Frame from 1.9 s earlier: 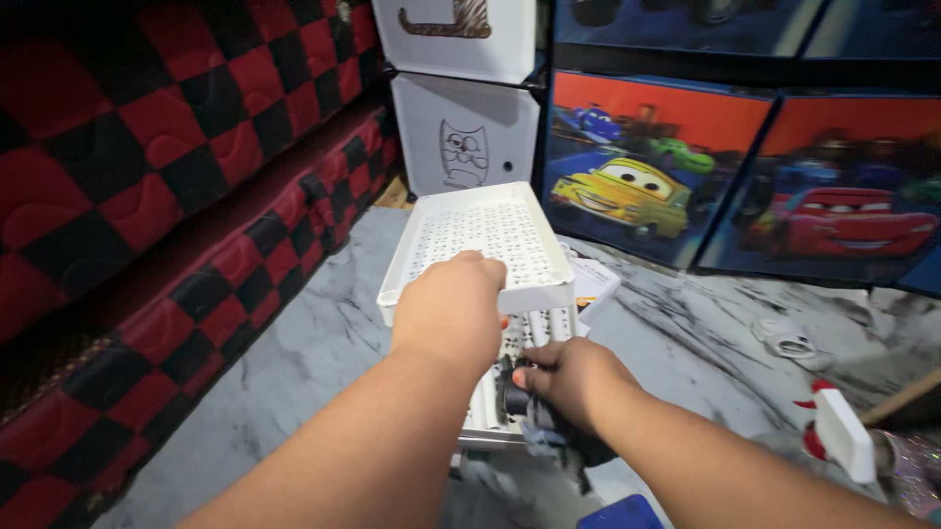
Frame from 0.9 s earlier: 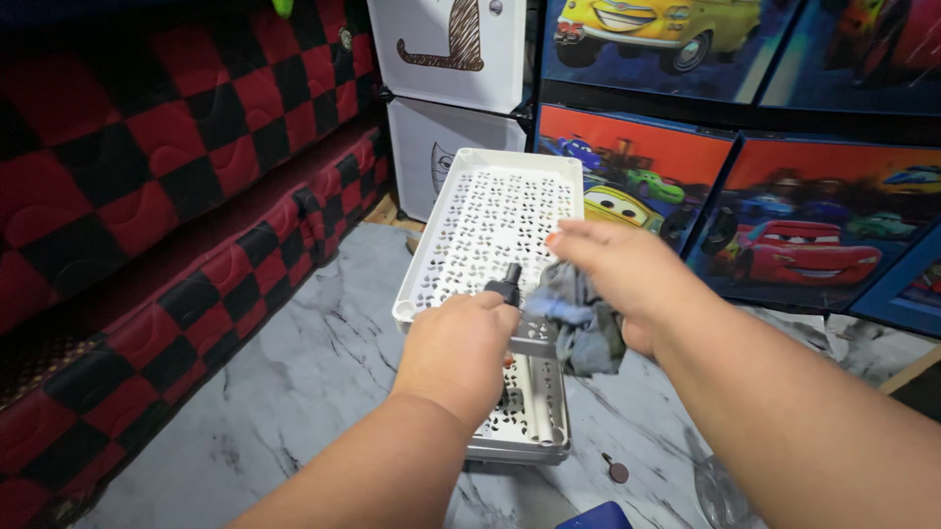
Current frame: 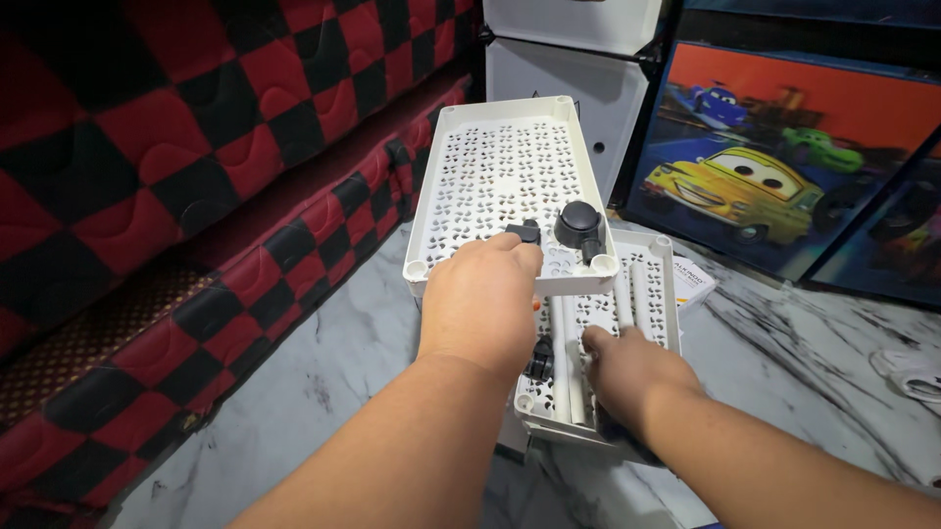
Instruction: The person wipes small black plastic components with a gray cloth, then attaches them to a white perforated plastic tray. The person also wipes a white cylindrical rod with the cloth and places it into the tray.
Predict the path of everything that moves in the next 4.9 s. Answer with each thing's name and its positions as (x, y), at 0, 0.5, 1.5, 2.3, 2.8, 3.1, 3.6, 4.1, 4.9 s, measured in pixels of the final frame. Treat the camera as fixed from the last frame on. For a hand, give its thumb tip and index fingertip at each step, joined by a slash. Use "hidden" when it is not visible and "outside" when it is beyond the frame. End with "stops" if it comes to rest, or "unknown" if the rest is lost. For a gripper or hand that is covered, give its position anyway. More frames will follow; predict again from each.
white perforated plastic tray: (509, 191) (509, 194) (644, 344) (664, 354) (727, 385) stops
gray cloth: (620, 435) (643, 431) (698, 422) (788, 417) outside outside outside outside outside
black plastic caster wheel: (523, 234) (527, 233) (646, 401) (648, 417) stops
black plastic caster wheel: (579, 226) (585, 227) hidden (695, 419) hidden hidden hidden hidden hidden
black plastic caster wheel: (540, 360) (543, 372) (668, 339) (665, 332) stops
black plastic caster wheel: (582, 361) (563, 342) hidden (812, 328) (925, 283) hidden hidden hidden hidden
left hand: (516, 291)/(522, 283) (517, 309)/(529, 289) (638, 458)/(641, 457) (618, 417)/(609, 398) (928, 228)/(940, 255) outside outside outside outside
right hand: (589, 350)/(596, 350) (553, 396)/(557, 350) (664, 368)/(681, 323) (775, 338)/(818, 308) outside outside outside outside outside

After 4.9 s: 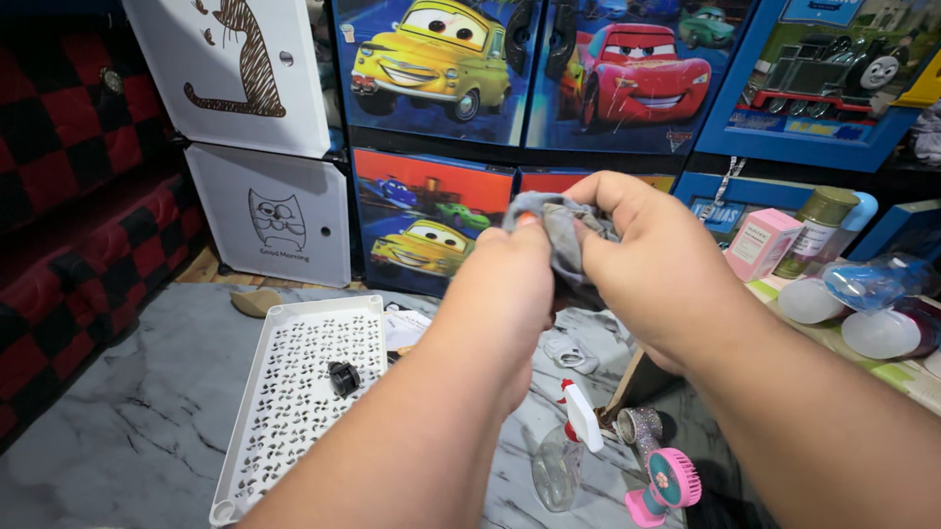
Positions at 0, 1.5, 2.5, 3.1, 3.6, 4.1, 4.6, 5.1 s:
gray cloth: (562, 238) (594, 249) (590, 270) (581, 275) (607, 272) (543, 284) (557, 302) (557, 281)
black plastic caster wheel: hidden hidden (556, 261) (557, 257) (558, 253) (531, 231) (548, 212) (537, 247)
left hand: (534, 218)/(554, 242) (561, 227)/(573, 217) (531, 216)/(536, 231) (553, 236)/(577, 219) (515, 225)/(545, 204) (500, 197)/(543, 209) (519, 194)/(560, 220) (517, 212)/(550, 238)
right hand: (557, 232)/(541, 218) (571, 207)/(565, 210) (578, 215)/(550, 223) (568, 222)/(565, 218) (613, 212)/(590, 208) (541, 236)/(514, 212) (546, 237)/(527, 218) (556, 218)/(538, 211)

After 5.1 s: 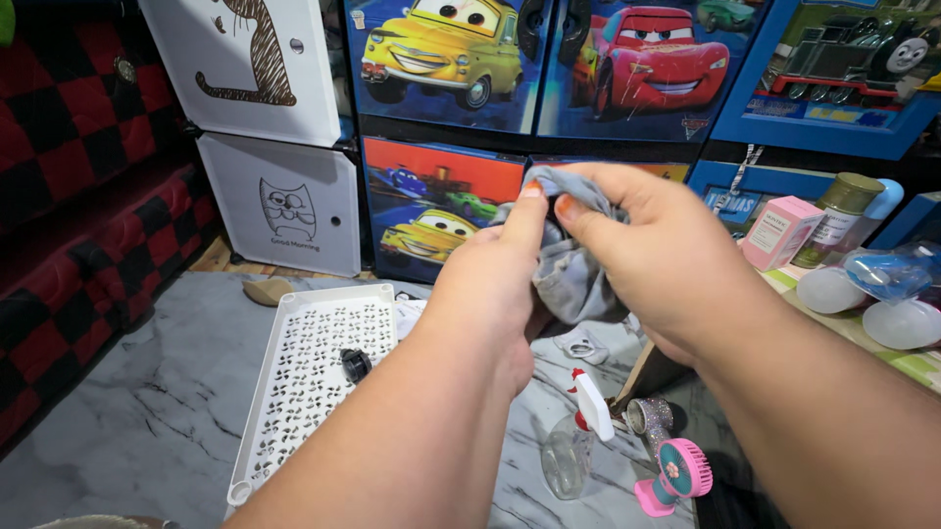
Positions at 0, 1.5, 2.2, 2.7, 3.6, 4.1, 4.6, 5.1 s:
gray cloth: (570, 262) (459, 404) (457, 404) (472, 399) (503, 316) (542, 320) (537, 337) (549, 318)
black plastic caster wheel: (334, 441) (334, 441) (334, 441) (338, 428) (495, 274) (509, 292) (499, 281) (509, 265)
black plastic caster wheel: (550, 228) (286, 417) stops
left hand: (530, 192)/(563, 219) (289, 424)/(269, 412) (323, 395)/(283, 401) (338, 423)/(316, 423) (484, 238)/(503, 261) (510, 257)/(522, 266) (514, 255)/(497, 242) (530, 250)/(508, 222)
right hand: (570, 198)/(551, 191) (462, 350)/(456, 356) (464, 351)/(462, 354) (480, 344)/(486, 344) (503, 254)/(489, 241) (524, 272)/(519, 268) (528, 284)/(509, 268) (542, 269)/(522, 252)

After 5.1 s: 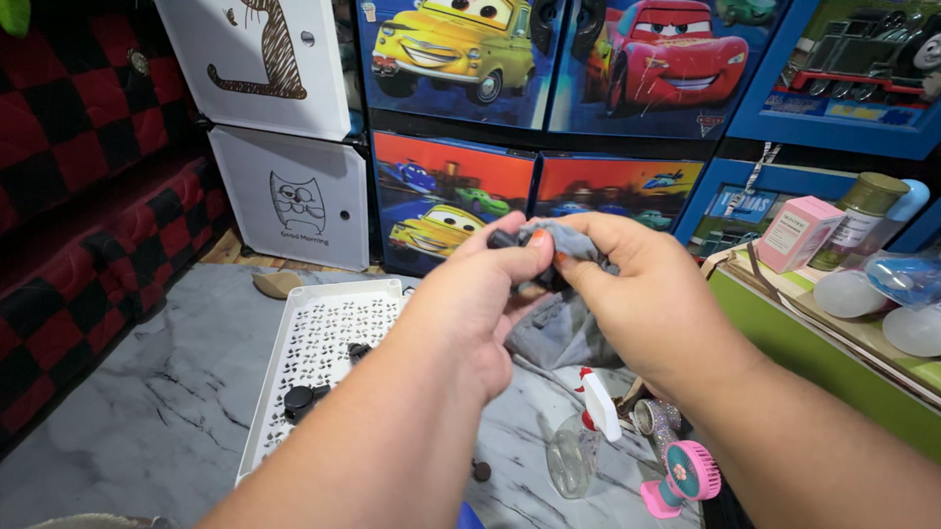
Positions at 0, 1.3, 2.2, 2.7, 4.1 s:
gray cloth: (562, 309) (557, 307) (565, 323) (560, 280) (600, 257)
black plastic caster wheel: (522, 256) (517, 258) (529, 243) (530, 238) (537, 298)
left hand: (543, 240)/(521, 212) (494, 219)/(521, 229) (512, 231)/(533, 234) (513, 233)/(545, 235) (526, 211)/(520, 231)
right hand: (556, 259)/(535, 243) (538, 268)/(550, 212) (542, 270)/(528, 224) (547, 260)/(538, 219) (641, 189)/(608, 192)

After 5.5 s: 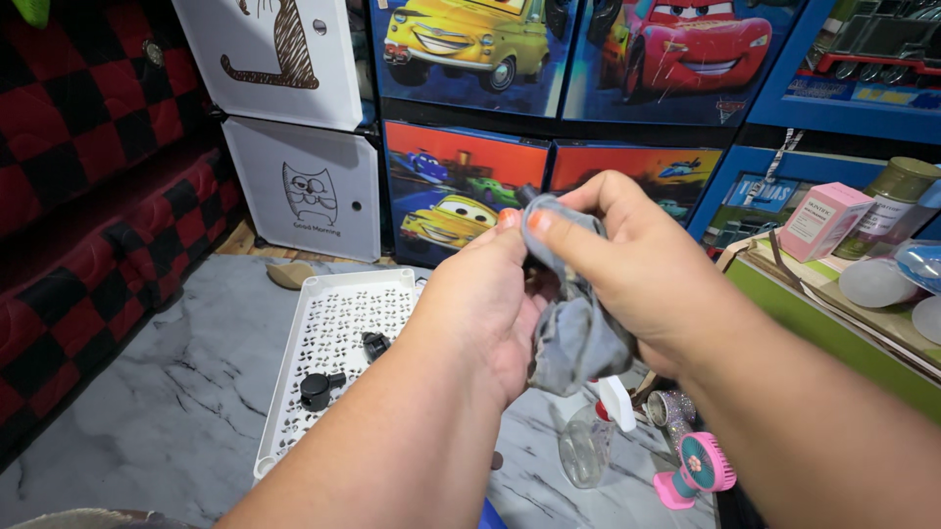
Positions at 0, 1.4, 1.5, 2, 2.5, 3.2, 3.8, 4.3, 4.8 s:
gray cloth: (570, 309) (534, 308) (535, 312) (575, 285) (531, 342) (530, 348) (543, 343) (557, 321) (550, 335)
black plastic caster wheel: (535, 253) hidden hidden (518, 260) (501, 279) (502, 284) (490, 260) (512, 249) (521, 248)
left hand: (513, 208)/(553, 208) (489, 233)/(521, 240) (488, 234)/(532, 243) (490, 218)/(527, 221) (485, 242)/(505, 237) (479, 234)/(502, 233) (452, 237)/(482, 240) (478, 228)/(508, 232) (508, 203)/(531, 213)
right hand: (545, 217)/(553, 218) (533, 282)/(530, 245) (527, 279)/(522, 230) (571, 200)/(576, 187) (515, 266)/(504, 230) (509, 271)/(497, 242) (516, 261)/(520, 232) (533, 244)/(544, 236) (536, 243)/(535, 209)

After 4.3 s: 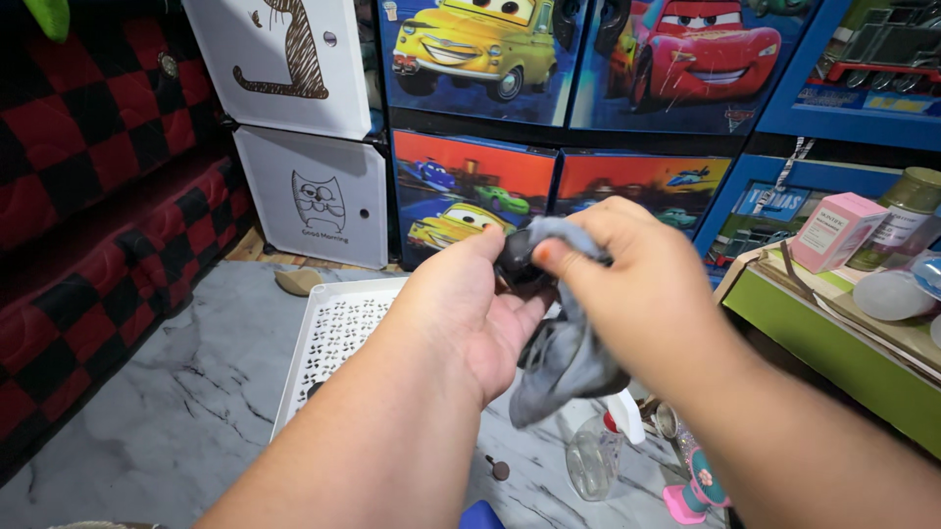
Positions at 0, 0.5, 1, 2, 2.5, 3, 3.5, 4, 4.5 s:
gray cloth: (566, 335) (558, 350) (577, 336) (567, 339) (563, 360) (581, 349) (611, 324) (621, 335) (589, 329)
black plastic caster wheel: (520, 260) (529, 260) (537, 271) (537, 249) (537, 238) (529, 259) (546, 241) (559, 241) (550, 239)
left hand: (486, 238)/(517, 242) (516, 214)/(540, 223) (524, 226)/(543, 238) (559, 241)/(582, 242) (531, 204)/(538, 215) (525, 219)/(538, 239) (565, 230)/(561, 222) (571, 269)/(549, 212) (590, 217)/(580, 225)
right hand: (542, 256)/(553, 247) (545, 256)/(544, 220) (560, 255)/(569, 232) (558, 215)/(587, 171) (549, 249)/(552, 196) (547, 260)/(557, 225) (586, 229)/(575, 232) (586, 208)/(568, 234) (611, 181)/(571, 202)

